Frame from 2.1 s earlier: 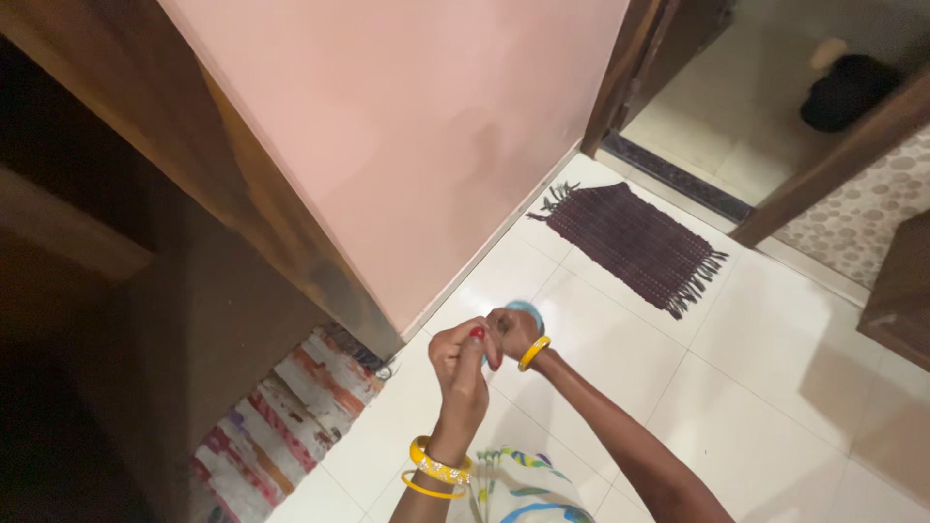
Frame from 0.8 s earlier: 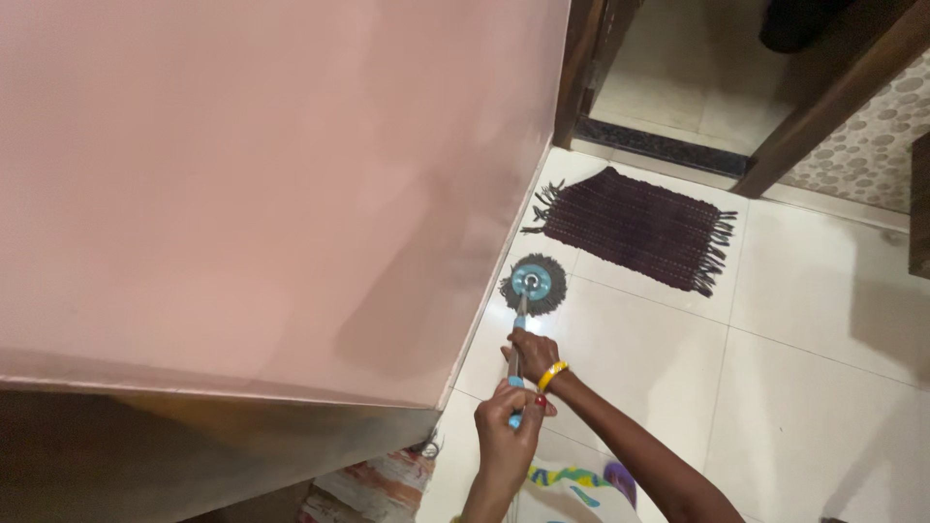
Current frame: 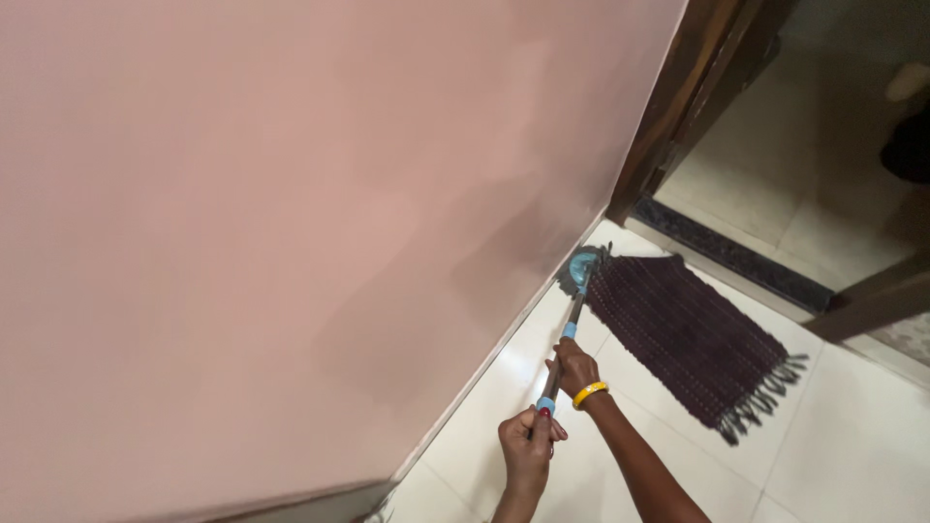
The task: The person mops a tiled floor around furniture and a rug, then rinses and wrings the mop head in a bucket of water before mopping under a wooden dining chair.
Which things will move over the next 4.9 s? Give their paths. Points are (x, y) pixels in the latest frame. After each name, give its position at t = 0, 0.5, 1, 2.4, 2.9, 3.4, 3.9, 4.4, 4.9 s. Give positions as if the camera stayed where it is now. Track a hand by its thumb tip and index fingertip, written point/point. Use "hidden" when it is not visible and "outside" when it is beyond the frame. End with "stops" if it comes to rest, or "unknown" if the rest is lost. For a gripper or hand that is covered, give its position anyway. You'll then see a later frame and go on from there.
spin mop with blue head and steel handle: (570, 330) (585, 275) (602, 259) (614, 393) (511, 335) (564, 236) (638, 237) (776, 316) (735, 316)
left hand: (545, 410)/(554, 439) (548, 346)/(555, 346) (534, 258)/(538, 262) (523, 437)/(537, 414) (407, 403)/(424, 393) (517, 305)/(527, 301) (533, 228)/(544, 238) (688, 328)/(698, 341) (659, 328)/(673, 336)
right hand: (548, 361)/(556, 347) (567, 318)/(565, 300) (556, 280)/(562, 277) (544, 408)/(553, 403) (481, 371)/(480, 364) (541, 285)/(537, 273) (577, 275)/(582, 270) (708, 353)/(716, 341) (676, 348)/(681, 339)

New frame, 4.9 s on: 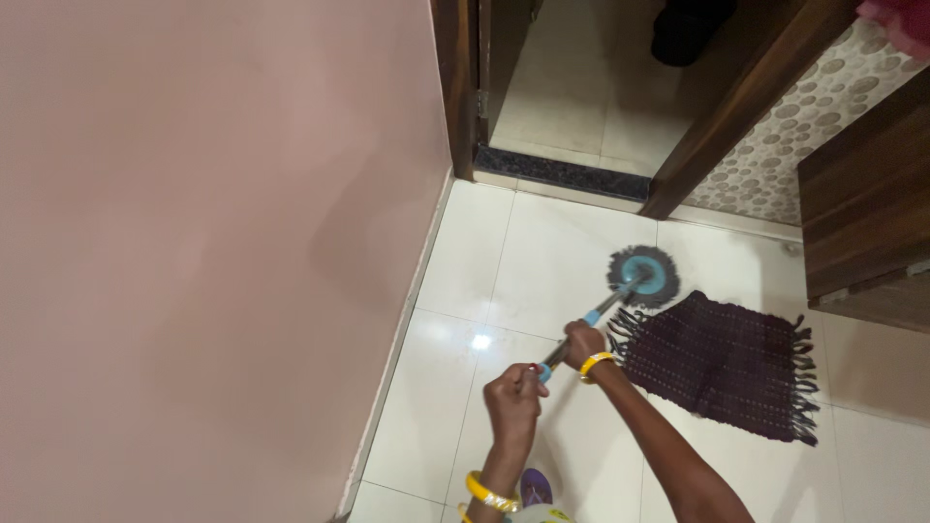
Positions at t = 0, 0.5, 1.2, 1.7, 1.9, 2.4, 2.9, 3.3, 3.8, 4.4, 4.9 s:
spin mop with blue head and steel handle: (593, 317) (434, 380) (367, 432) (516, 398) (611, 417) (710, 478) (526, 468) outside outside (605, 485) outside
dark purple fringed mat: (715, 365) (715, 365) (715, 365) (715, 365) (742, 366) (792, 386) (789, 372) stops
left hand: (532, 372)/(545, 372) (369, 491)/(386, 483) outside (418, 445)/(429, 455) (522, 434)/(529, 447) (643, 480)/(653, 497) outside outside outside outside outside
right hand: (567, 342)/(568, 333) (433, 406)/(432, 396) (351, 444)/(350, 442) (488, 407)/(488, 407) (568, 420)/(569, 418) (644, 470)/(655, 464) (495, 482)/(498, 472) outside outside (561, 482)/(560, 477) outside

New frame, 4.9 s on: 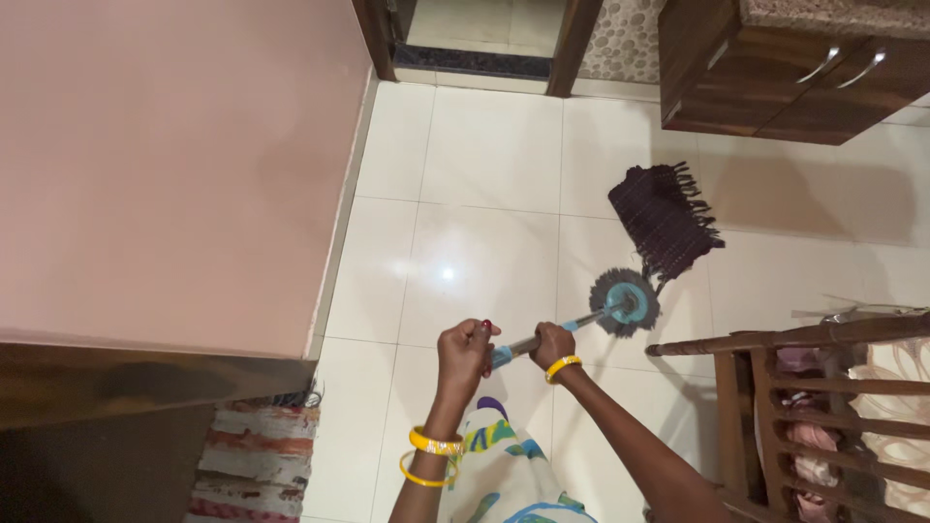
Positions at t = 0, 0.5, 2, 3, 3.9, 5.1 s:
spin mop with blue head and steel handle: (568, 327) (469, 327) (428, 375) (465, 374) outside (372, 392)
left hand: (486, 319)/(497, 332) (371, 383)/(390, 389) (308, 450)/(329, 452) (359, 432)/(379, 434) outside (314, 497)/(331, 496)
right hand: (533, 340)/(536, 335) (447, 351)/(449, 347) (408, 385)/(412, 380) (442, 381)/(447, 376) outside (384, 398)/(383, 396)

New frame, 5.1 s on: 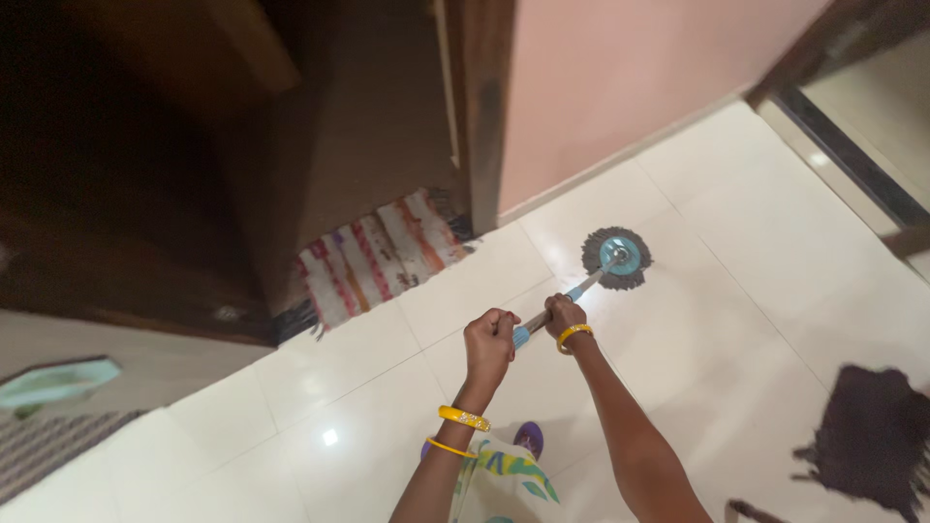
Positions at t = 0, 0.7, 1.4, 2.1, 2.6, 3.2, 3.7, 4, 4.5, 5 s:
spin mop with blue head and steel handle: (574, 293) (722, 426) (523, 306) (499, 280) (595, 345) (649, 441) (547, 329) (494, 285) (491, 336) (505, 484)
left hand: (511, 316)/(520, 327) (664, 365)/(665, 384) (422, 294)/(432, 305) (405, 266)/(413, 278) (514, 322)/(516, 338) (609, 393)/(604, 410) (475, 283)/(475, 299) (410, 221)/(410, 237) (435, 235)/(430, 256) (507, 354)/(497, 376)
right hand: (547, 310)/(547, 308) (658, 409)/(661, 409) (482, 314)/(484, 310) (463, 288)/(466, 284) (542, 345)/(545, 340) (591, 415)/(598, 417) (504, 320)/(510, 320) (458, 283)/(461, 279) (461, 308)/(464, 306) (487, 414)/(492, 417)

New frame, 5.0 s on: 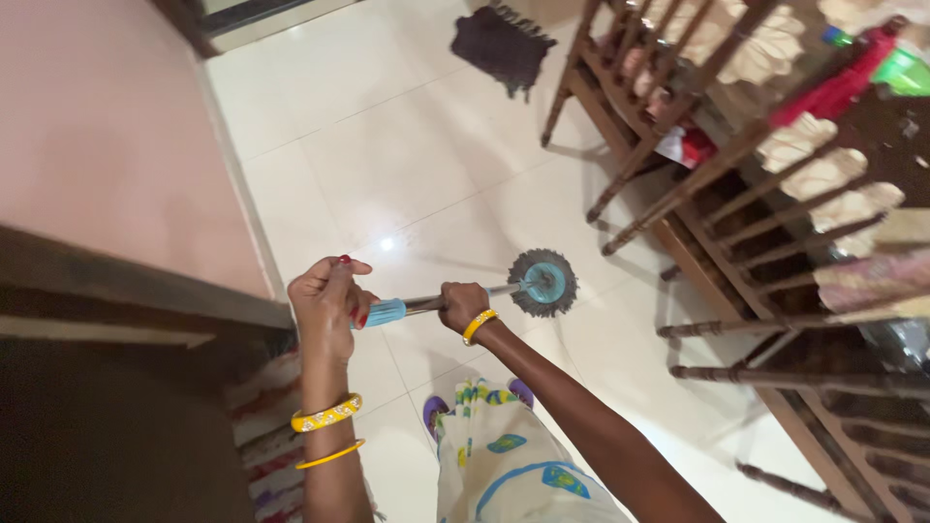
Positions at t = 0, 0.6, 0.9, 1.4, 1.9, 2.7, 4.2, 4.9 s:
spin mop with blue head and steel handle: (487, 292) (583, 329) (639, 360) outside outside outside outside outside
left hand: (345, 258)/(364, 272) (493, 346)/(481, 298) (636, 395)/(637, 372) outside outside outside unknown
right hand: (444, 305)/(448, 300) (531, 334)/(533, 327) (576, 349)/(582, 348) outside outside outside outside outside

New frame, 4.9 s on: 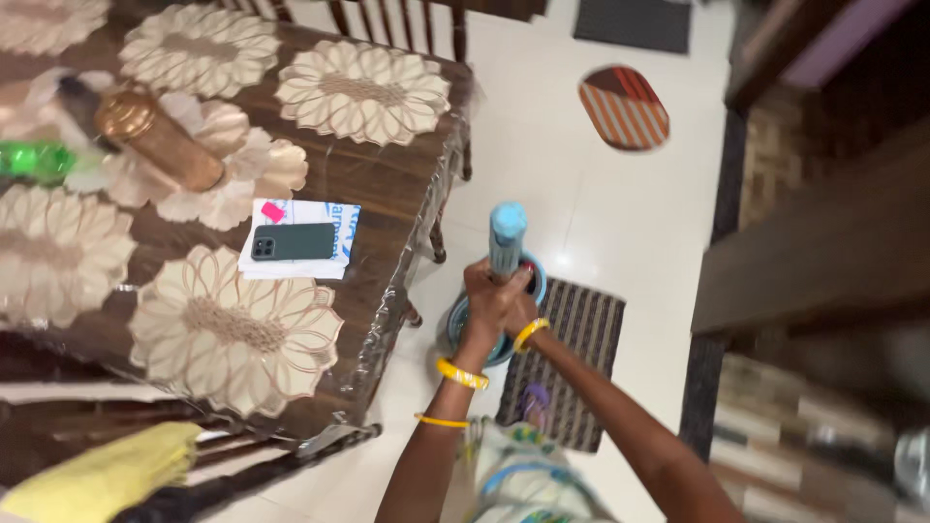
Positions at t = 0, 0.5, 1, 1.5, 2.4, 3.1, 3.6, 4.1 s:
spin mop with blue head and steel handle: (504, 269) (477, 286) (446, 302) (470, 300) (479, 273) (439, 352) (456, 377) (452, 354)
left hand: (524, 274)/(512, 284) (502, 268)/(503, 268) (444, 288)/(442, 288) (472, 285)/(469, 290) (503, 249)/(498, 249) (481, 354)/(455, 349) (461, 348)/(461, 329) (453, 343)/(447, 328)
right hand: (485, 315)/(489, 302) (495, 310)/(496, 299) (461, 301)/(452, 302) (469, 313)/(459, 303) (485, 294)/(480, 283) (447, 351)/(439, 344) (462, 372)/(459, 362) (437, 387)/(431, 375)

